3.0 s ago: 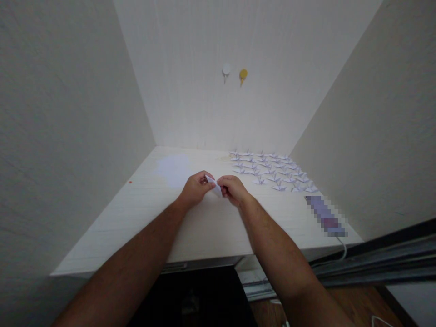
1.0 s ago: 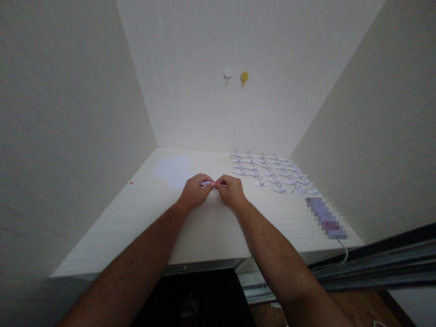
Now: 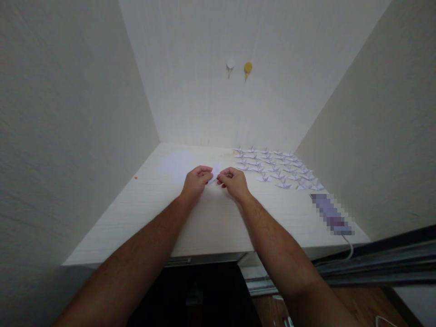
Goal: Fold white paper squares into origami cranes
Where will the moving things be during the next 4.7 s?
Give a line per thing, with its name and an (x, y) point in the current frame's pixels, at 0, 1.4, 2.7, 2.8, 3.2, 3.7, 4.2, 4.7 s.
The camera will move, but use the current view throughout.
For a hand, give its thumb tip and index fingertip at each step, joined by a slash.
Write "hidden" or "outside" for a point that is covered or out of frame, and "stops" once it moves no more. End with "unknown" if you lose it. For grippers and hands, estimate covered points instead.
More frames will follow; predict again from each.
left hand: (214, 175)/(211, 172) (219, 180)/(216, 182) (218, 178)/(214, 177) (219, 179)/(215, 177) (221, 179)/(215, 179) (218, 178)/(214, 182) (222, 180)/(216, 182) (217, 178)/(215, 182)

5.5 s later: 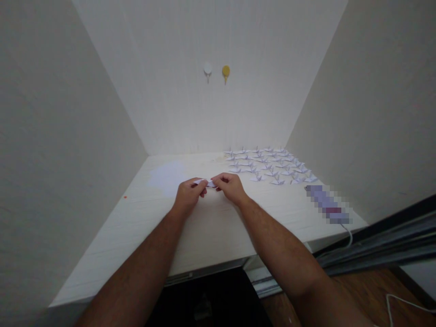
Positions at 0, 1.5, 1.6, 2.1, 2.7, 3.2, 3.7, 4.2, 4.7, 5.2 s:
right hand: (213, 179)/(212, 182) (211, 185)/(212, 185) (211, 185)/(211, 185) (210, 186)/(210, 188) (214, 183)/(210, 182) (207, 186)/(207, 184) (208, 183)/(208, 183) stops

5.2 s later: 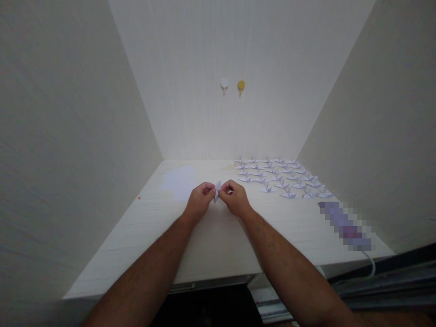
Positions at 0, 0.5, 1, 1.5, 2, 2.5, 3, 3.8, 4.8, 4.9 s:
folded white origami paper: (217, 191) (216, 194) (217, 195) (217, 193) (218, 192) (217, 191) (217, 191) (219, 193) (216, 200) (216, 200)

